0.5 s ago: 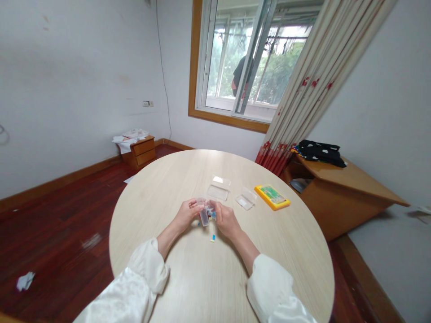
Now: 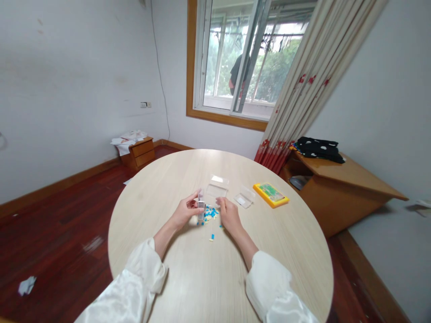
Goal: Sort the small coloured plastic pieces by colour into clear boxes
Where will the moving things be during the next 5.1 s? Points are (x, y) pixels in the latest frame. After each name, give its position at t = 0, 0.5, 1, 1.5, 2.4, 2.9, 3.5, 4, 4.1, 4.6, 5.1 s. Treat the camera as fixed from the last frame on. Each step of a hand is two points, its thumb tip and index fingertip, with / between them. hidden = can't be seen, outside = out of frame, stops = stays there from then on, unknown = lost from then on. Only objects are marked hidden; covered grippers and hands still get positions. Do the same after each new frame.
clear hinged plastic box: (202, 207) (208, 207) (204, 193) (186, 187) (180, 179) (181, 180) (188, 184) stops
clear hinged plastic box: (270, 191) (270, 191) (270, 191) (270, 191) (269, 191) (268, 190) (269, 191) (273, 191) (279, 190) (217, 204) (208, 207)
left hand: (204, 211)/(202, 192) (207, 224)/(210, 196) (200, 204)/(192, 187) (186, 194)/(179, 186) (174, 185)/(168, 179) (174, 176)/(174, 176) (182, 189)/(182, 191) (183, 190)/(184, 191) (183, 189)/(184, 190) (214, 212)/(217, 202) (214, 210)/(211, 206)
right hand: (221, 199)/(214, 201) (225, 198)/(218, 205) (223, 199)/(220, 192) (235, 198)/(230, 192) (268, 196)/(274, 191) (268, 196)/(274, 192) (267, 196)/(275, 193) (271, 193)/(281, 190) (275, 192)/(286, 189) (220, 212)/(221, 199) (213, 215)/(208, 204)

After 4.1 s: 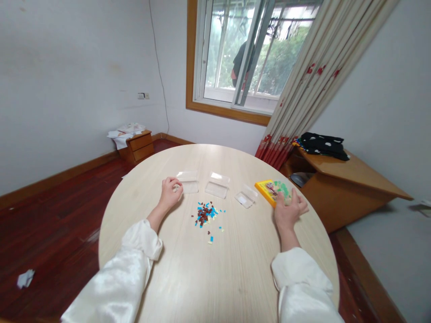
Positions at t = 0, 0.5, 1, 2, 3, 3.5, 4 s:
clear hinged plastic box: (284, 190) (218, 208) (207, 211) (211, 212) (170, 182) (164, 185) (165, 181)
left hand: (180, 187)/(182, 188) (214, 216)/(217, 203) (214, 213)/(210, 208) (212, 224)/(212, 192) (178, 189)/(161, 180) (163, 191)/(149, 184) (161, 191)/(154, 181)
right hand: (280, 192)/(291, 188) (220, 215)/(221, 200) (212, 218)/(207, 205) (225, 205)/(219, 208) (226, 207)/(226, 194) (274, 199)/(277, 190) (269, 201)/(286, 193)

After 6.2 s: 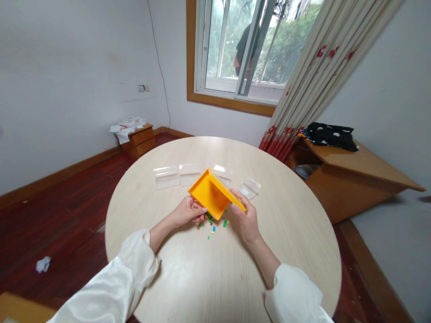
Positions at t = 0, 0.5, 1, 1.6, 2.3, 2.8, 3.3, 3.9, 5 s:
yellow plastic case: (215, 194) (223, 185) (226, 196) (223, 189) (227, 190) (290, 182) (261, 178) (302, 193) (255, 188)
left hand: (209, 210)/(206, 210) (200, 202)/(198, 197) (203, 200)/(203, 197) (200, 199)/(199, 199) (206, 206)/(203, 214) (203, 202)/(208, 207) (198, 195)/(204, 200) (194, 188)/(196, 196) (191, 187)/(193, 195)
right hand: (230, 205)/(230, 192) (258, 194)/(246, 187) (263, 195)/(246, 192) (262, 193)/(248, 192) (238, 196)/(237, 194) (287, 189)/(285, 190) (264, 183)/(264, 186) (307, 198)/(308, 197) (268, 186)/(267, 184)

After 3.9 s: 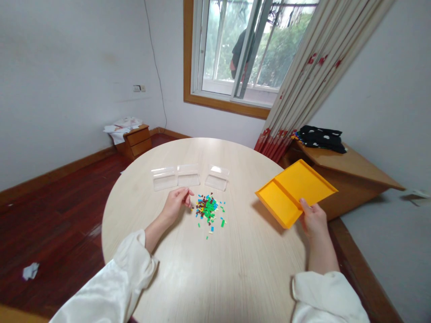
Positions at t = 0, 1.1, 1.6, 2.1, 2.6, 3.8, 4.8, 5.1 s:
yellow plastic case: (296, 193) (251, 189) stops
small clear plastic box: (247, 187) (247, 187) (247, 187) (286, 203) (283, 208) stops
pile of small coloured plastic pieces: (208, 208) (208, 208) (208, 208) (208, 208) (208, 208) (200, 217) (201, 210) (205, 210)
left hand: (191, 189)/(193, 197) (188, 188)/(190, 196) (186, 188)/(188, 195) (184, 187)/(186, 194) (201, 228)/(201, 192) (200, 208)/(203, 194) (201, 229)/(197, 196) (206, 230)/(198, 196)
right hand: (300, 198)/(301, 197) (263, 187)/(262, 184) (262, 189)/(262, 183) (280, 209)/(274, 205) (232, 211)/(231, 198) (196, 248)/(199, 201) (206, 210)/(207, 201) (211, 206)/(216, 193)

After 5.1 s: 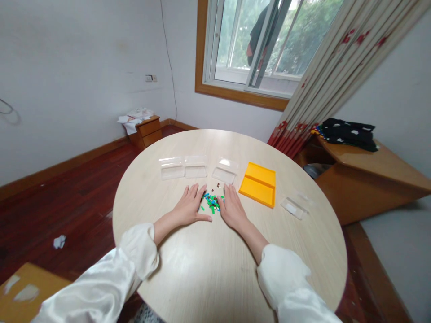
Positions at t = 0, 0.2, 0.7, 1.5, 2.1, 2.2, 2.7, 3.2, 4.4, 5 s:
clear hinged plastic box: (196, 166) (196, 166) (196, 166) (196, 166) (196, 166) (196, 166) (196, 166) (198, 170) (203, 171) (203, 170)
left hand: (211, 222)/(205, 187) (217, 215)/(214, 182) (221, 209)/(220, 183) (202, 285)/(205, 229) (197, 232)/(201, 214) (188, 201)/(192, 192) (185, 177)/(187, 174) (189, 180)/(190, 182) stops
right hand: (218, 198)/(223, 186) (212, 192)/(211, 183) (219, 189)/(215, 186) (217, 270)/(221, 230) (225, 245)/(224, 225) (233, 221)/(231, 208) (235, 188)/(234, 178) (237, 188)/(235, 186) stops

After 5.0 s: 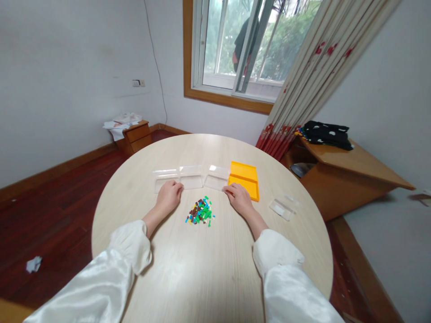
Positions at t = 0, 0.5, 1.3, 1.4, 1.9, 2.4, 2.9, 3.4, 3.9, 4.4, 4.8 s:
small clear plastic box: (284, 207) (284, 207) (281, 205) (278, 202) (273, 201) stops
left hand: (181, 188)/(183, 189) (180, 188)/(182, 189) (176, 189)/(180, 184) (176, 189)/(180, 184) (199, 204)/(202, 196) (203, 201)/(208, 195) (197, 197)/(203, 199) (228, 256)/(219, 259) (208, 207)/(208, 212) (199, 200)/(201, 202) (198, 198)/(202, 199)
right hand: (226, 191)/(223, 191) (227, 191)/(222, 189) (272, 209)/(274, 201) (266, 209)/(267, 201) (234, 206)/(229, 195) (213, 209)/(207, 193) (213, 207)/(207, 199) (207, 208)/(203, 207) (209, 210)/(205, 210) (206, 202)/(207, 203) (208, 198)/(206, 199)

